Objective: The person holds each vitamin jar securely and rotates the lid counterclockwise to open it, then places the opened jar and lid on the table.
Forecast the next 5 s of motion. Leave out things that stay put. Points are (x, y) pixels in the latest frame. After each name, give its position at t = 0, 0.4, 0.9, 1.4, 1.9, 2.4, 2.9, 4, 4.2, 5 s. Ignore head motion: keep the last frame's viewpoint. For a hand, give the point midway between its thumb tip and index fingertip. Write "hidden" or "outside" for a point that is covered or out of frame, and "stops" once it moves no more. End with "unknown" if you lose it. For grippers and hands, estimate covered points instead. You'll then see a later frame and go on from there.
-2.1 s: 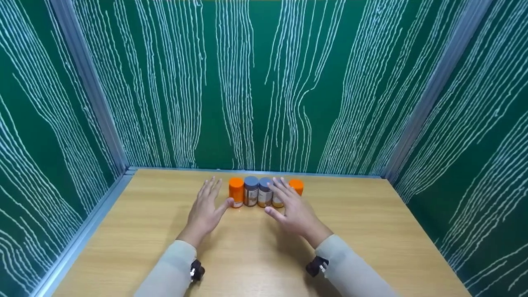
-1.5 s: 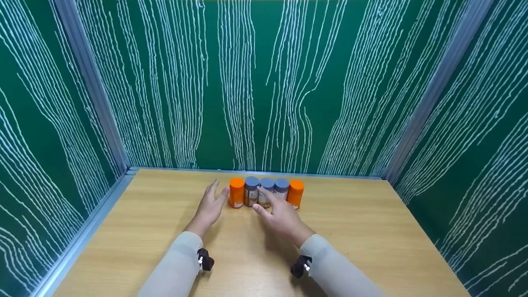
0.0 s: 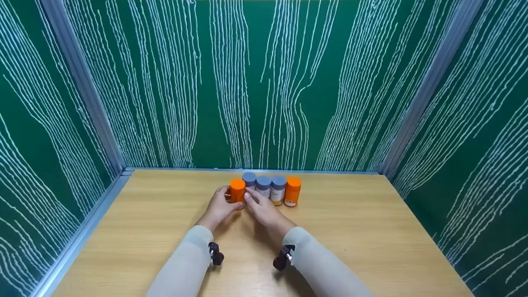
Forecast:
orange vitamin jar: (238, 195) (238, 197) (241, 195) (246, 196) (253, 201) (254, 205) stops
orange jar lid: (238, 184) (240, 186) (247, 187) (256, 189) (266, 197) (267, 201) (269, 206) stops
left hand: (249, 193) (250, 196) (253, 194) (261, 194) (267, 200) (269, 204) stops
right hand: (256, 189) (258, 189) (264, 186) (272, 185) (276, 187) (275, 192) (275, 199) stops

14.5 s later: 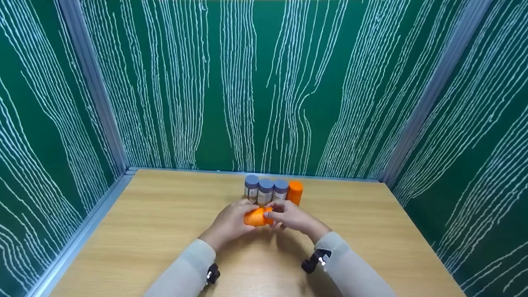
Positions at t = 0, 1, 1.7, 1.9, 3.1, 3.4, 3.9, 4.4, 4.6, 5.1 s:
orange vitamin jar: (254, 217) (255, 217) (255, 217) (256, 216) (230, 202) (209, 197) (184, 198) (168, 201) (164, 201) (158, 201)
orange jar lid: (269, 214) (271, 215) (271, 214) (272, 212) (298, 199) (317, 198) (338, 207) (351, 211) stops
left hand: (269, 216) (270, 216) (270, 216) (270, 216) (243, 200) (222, 195) (196, 195) (179, 199) (175, 199) (168, 199)
right hand: (274, 211) (278, 206) (276, 210) (278, 211) (303, 197) (320, 195) (344, 205) (361, 210) stops

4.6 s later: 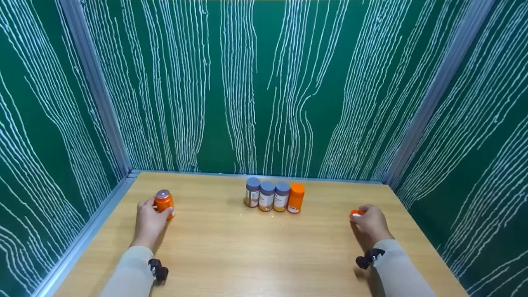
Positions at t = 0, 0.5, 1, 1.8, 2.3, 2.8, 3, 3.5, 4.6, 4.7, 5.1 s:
left hand: (176, 202) (169, 202) (166, 197) (221, 183) (247, 183) (258, 185) (260, 186) (262, 196) (267, 197) stops
right hand: (367, 212) (368, 214) (366, 207) (320, 193) (283, 201) (270, 203) (270, 202) (271, 201) (274, 197) (274, 195) (278, 193)

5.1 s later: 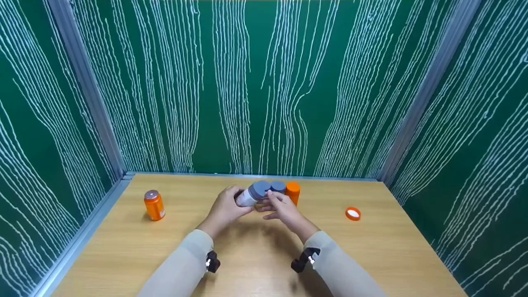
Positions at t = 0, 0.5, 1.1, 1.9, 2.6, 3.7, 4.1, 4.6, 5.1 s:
gray-lidded vitamin jar with white label: (251, 195) (256, 207) (257, 212) (255, 216) stops
left hand: (261, 198) (265, 209) (268, 212) (267, 218) stops
right hand: (273, 192) (275, 196) (272, 204) (270, 211) (273, 202) (270, 211) (273, 203) (270, 208) (270, 212)

